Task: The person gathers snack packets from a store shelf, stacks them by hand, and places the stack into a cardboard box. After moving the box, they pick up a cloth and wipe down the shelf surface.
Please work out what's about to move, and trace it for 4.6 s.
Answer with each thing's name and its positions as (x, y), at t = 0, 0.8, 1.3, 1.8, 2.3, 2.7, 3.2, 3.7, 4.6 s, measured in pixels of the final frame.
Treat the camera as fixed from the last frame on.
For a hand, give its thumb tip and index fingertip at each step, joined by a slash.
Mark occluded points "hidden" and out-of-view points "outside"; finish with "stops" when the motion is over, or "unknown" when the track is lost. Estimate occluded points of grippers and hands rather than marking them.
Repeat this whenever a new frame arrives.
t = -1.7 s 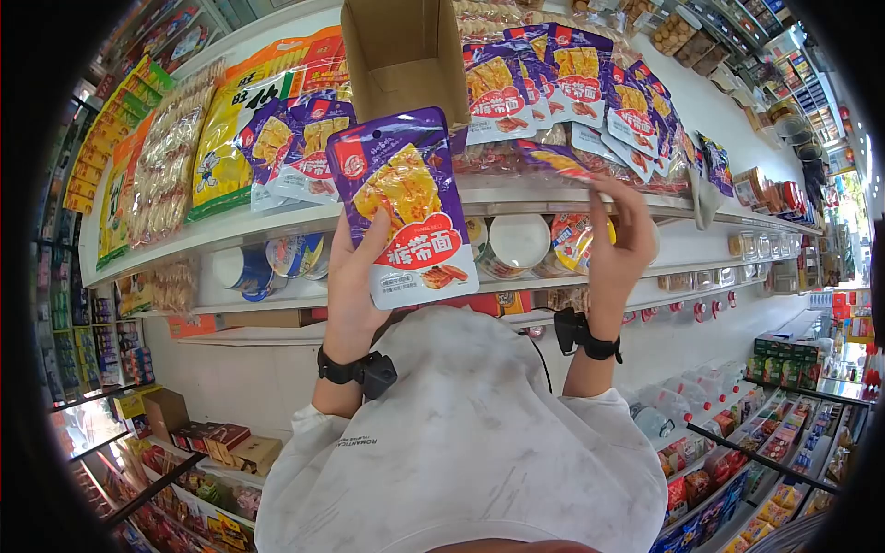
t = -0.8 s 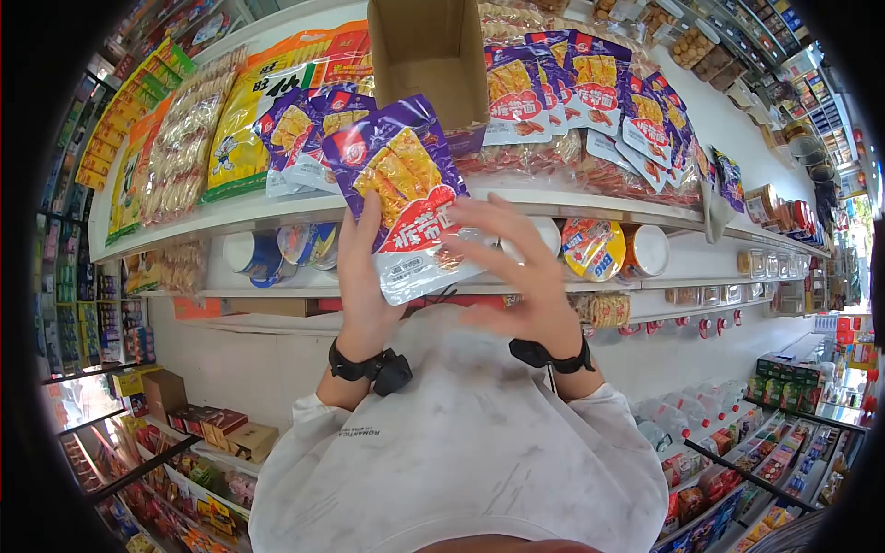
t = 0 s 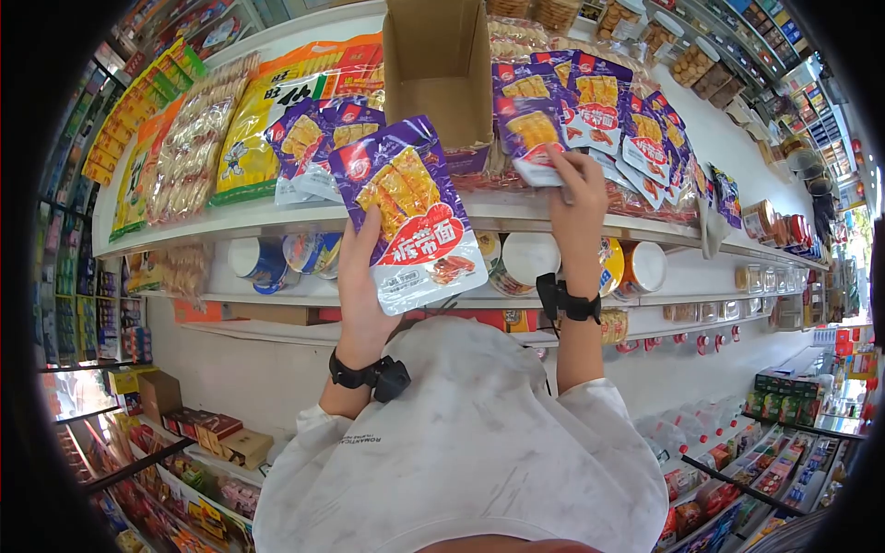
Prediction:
purple snack packet: (534, 140) (404, 210) (409, 219) (409, 218) (404, 216) (413, 219) hidden hidden hidden
purple snack packet: (527, 86) (527, 86) (527, 86) (520, 139) (526, 122) (645, 238) (411, 215) (413, 224) (408, 222)
purple snack packet: hidden hidden hidden (542, 105) (542, 105) (542, 105) (542, 105) (542, 105) (517, 134)
left hand: (392, 241)/(381, 197) (366, 235)/(394, 195) (366, 222)/(388, 199) (369, 225)/(390, 198) (366, 226)/(384, 199) (379, 215)/(397, 191) (386, 237)/(408, 207) (373, 224)/(388, 209) (375, 226)/(387, 205)
right hand: (556, 178)/(554, 149) (426, 322)/(405, 256) (527, 170)/(528, 152) (517, 186)/(530, 135) (536, 179)/(551, 141) (593, 241)/(628, 212) (417, 292)/(416, 245) (545, 172)/(555, 130) (510, 181)/(535, 137)

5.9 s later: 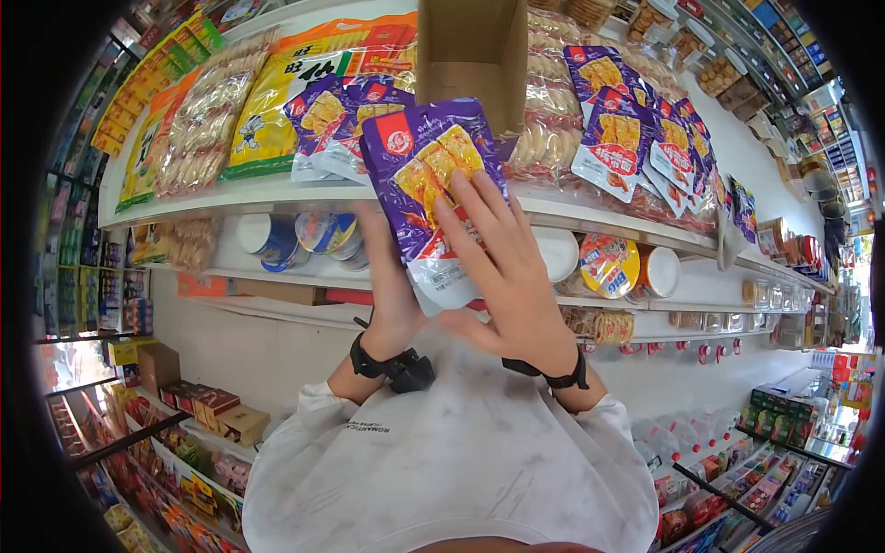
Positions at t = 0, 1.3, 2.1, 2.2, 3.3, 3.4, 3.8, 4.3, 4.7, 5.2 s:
purple snack packet: (436, 202) (461, 211) hidden hidden hidden hidden hidden hidden hidden hidden
purple snack packet: (614, 145) (616, 149) (438, 197) (432, 192) (434, 199) (435, 198) (434, 201) (443, 202) hidden hidden
purple snack packet: (673, 145) (673, 145) (673, 145) (673, 145) (670, 174) (668, 173) (668, 173) (721, 183) (445, 194) (446, 199)
left hand: (379, 207)/(433, 175) (424, 228)/(426, 196) (384, 215)/(429, 187) (395, 226)/(420, 196) (396, 216)/(423, 201) (395, 217)/(420, 202) (396, 219)/(420, 202) (411, 221)/(427, 203) (373, 228)/(420, 192) (410, 235)/(444, 217)
right hand: (432, 318)/(444, 202) (608, 191)/(620, 158) (469, 305)/(454, 237) (462, 316)/(455, 237) (624, 183)/(678, 172) (626, 184)/(676, 171) (643, 199)/(673, 172) (685, 222)/(710, 195) (472, 298)/(467, 232) (477, 296)/(490, 214)

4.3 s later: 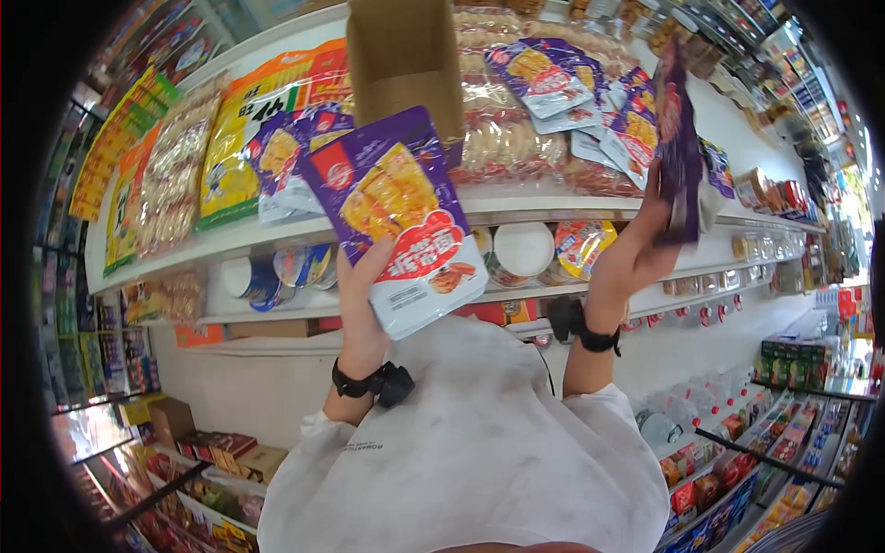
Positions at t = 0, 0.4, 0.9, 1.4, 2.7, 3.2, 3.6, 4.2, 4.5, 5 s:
open cardboard box: (404, 66) (404, 66) (404, 66) (404, 66) (404, 66) (404, 66) (395, 72) (473, 29) (473, 26) (479, 36)
stack of purple snack packets: (396, 221) (385, 215) (386, 219) (385, 233) (407, 171) (478, 133) (507, 129) (491, 116) (498, 107) (463, 99)
purple snack packet: (675, 145) (388, 216) (396, 220) (387, 236) hidden hidden hidden hidden hidden hidden
left hand: (367, 246)/(382, 224) (331, 260)/(374, 215) (369, 259)/(402, 235) (395, 279)/(386, 242) (405, 180)/(361, 154) (395, 109)/(389, 82) (368, 83)/(351, 68) (413, 134)/(398, 80) (408, 129)/(392, 83) (415, 126)/(398, 83)
right hand: (644, 193)/(668, 160) (436, 311)/(413, 249) (439, 308)/(427, 229) (433, 289)/(483, 164) (418, 230)/(450, 140) (460, 176)/(502, 123) (487, 170)/(528, 132) (469, 145)/(536, 109) (480, 125)/(545, 100) (436, 112)/(478, 82)

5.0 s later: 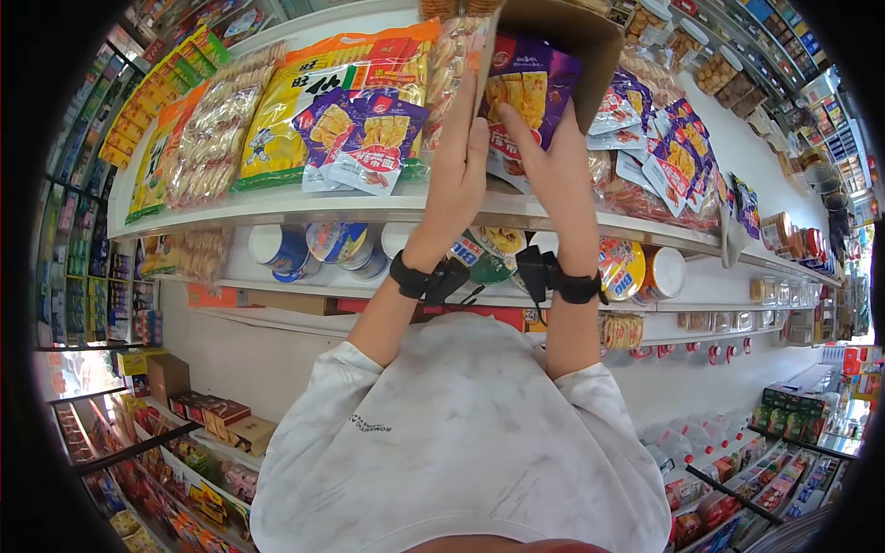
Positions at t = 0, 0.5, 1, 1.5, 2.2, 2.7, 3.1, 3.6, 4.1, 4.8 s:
open cardboard box: (550, 48) (545, 60) (527, 51) (533, 59) (558, 73) (531, 69) (531, 65) (552, 80) (527, 80) (507, 66)
stack of purple snack packets: (528, 104) (534, 110) (503, 94) (508, 92) (535, 106) (500, 95) (502, 99) (513, 113) (504, 111) (492, 96)
left hand: (483, 120)/(470, 78) (482, 122)/(467, 78) (463, 115)/(455, 84) (469, 120)/(459, 89) (498, 136)/(490, 88) (471, 129)/(462, 93) (469, 133)/(459, 95) (472, 144)/(464, 106) (474, 136)/(458, 100) (496, 128)/(462, 83)
right hand: (503, 111)/(542, 91) (522, 115)/(539, 87) (495, 122)/(557, 80) (497, 134)/(545, 99) (538, 111)/(562, 102) (496, 120)/(539, 101) (501, 120)/(537, 107) (517, 101)/(546, 112) (543, 131)/(601, 87) (479, 110)/(492, 88)

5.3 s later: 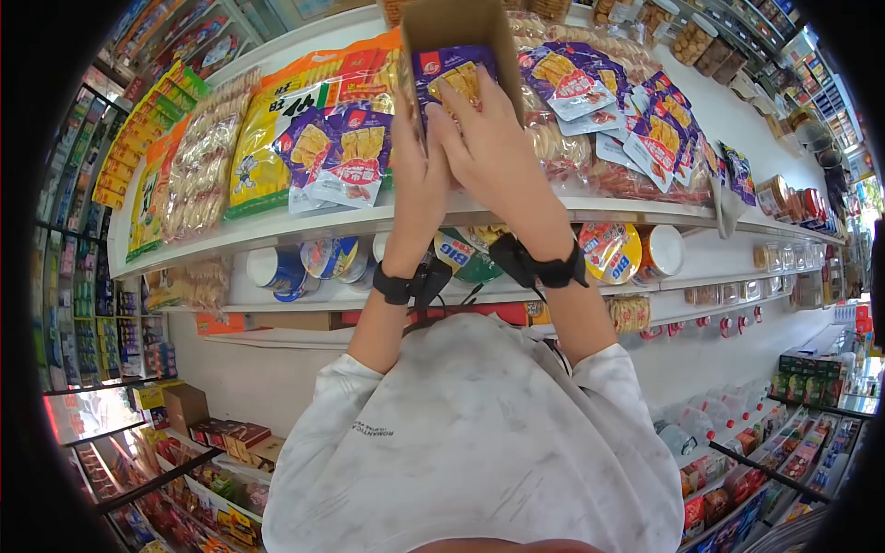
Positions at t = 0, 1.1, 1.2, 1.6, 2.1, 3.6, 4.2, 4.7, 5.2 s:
purple snack packet: hidden hidden hidden hidden hidden (692, 158) (449, 188) (424, 186) (430, 183)
purple snack packet: hidden hidden hidden hidden hidden (577, 71) (577, 71) (562, 75) (570, 137)
left hand: (435, 124)/(405, 89) (482, 448)/(489, 412) (489, 448)/(495, 412) (506, 448)/(516, 417) (495, 449)/(505, 419) (493, 221)/(513, 200) (426, 203)/(420, 164) (438, 244)/(379, 182) (363, 195)/(399, 157)
right hand: (434, 121)/(447, 87) (593, 209)/(583, 192) (596, 209)/(585, 192) (600, 220)/(592, 202) (600, 218)/(592, 201) (696, 188)/(697, 174) (574, 166)/(572, 124) (587, 107)/(584, 90) (514, 240)/(514, 205)

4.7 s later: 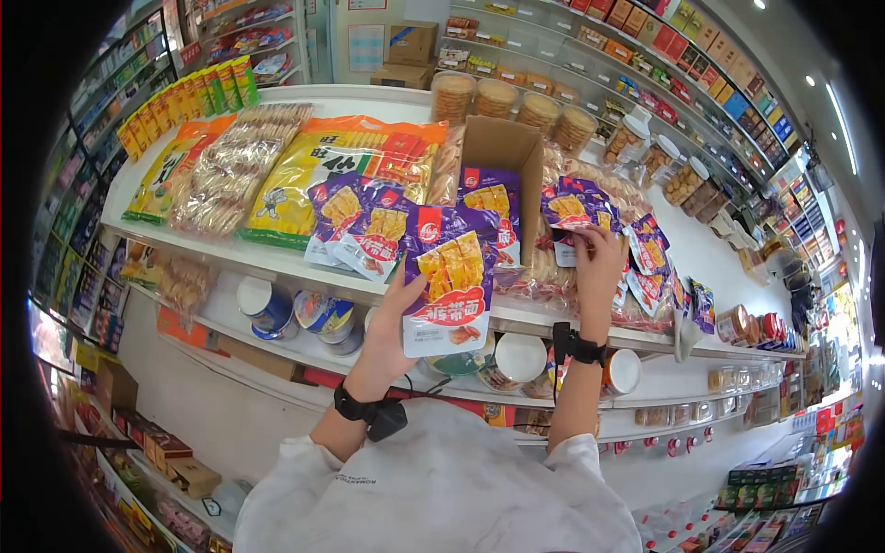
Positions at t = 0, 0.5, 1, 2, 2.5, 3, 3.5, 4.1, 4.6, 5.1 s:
purple snack packet: (570, 212) (578, 273) (435, 270) (421, 267) hidden hidden hidden hidden hidden hidden
purple snack packet: hidden (568, 221) (568, 221) (486, 266) (435, 277) (438, 280) hidden hidden hidden hidden
purple snack packet: hidden hidden (598, 226) (598, 226) (595, 230) (600, 220) (462, 274) (453, 280) (445, 282) (451, 285)
purple snack packet: hidden hidden hidden hidden hidden hidden (612, 254) (612, 254) (605, 260) (642, 260)
left hand: (446, 331)/(412, 266) (400, 273)/(434, 251) (414, 269)/(417, 247) (390, 263)/(406, 246) (418, 273)/(414, 256) (416, 272)/(416, 258) (390, 259)/(417, 245) (426, 276)/(419, 257) (422, 280)/(414, 259) (435, 283)/(425, 260)
right hand: (583, 242)/(584, 227) (516, 340)/(529, 314) (566, 277)/(587, 234) (469, 344)/(473, 296) (576, 251)/(603, 217) (610, 247)/(613, 238) (483, 342)/(482, 315) (581, 276)/(614, 254) (587, 273)/(608, 255) (655, 289)/(656, 280)

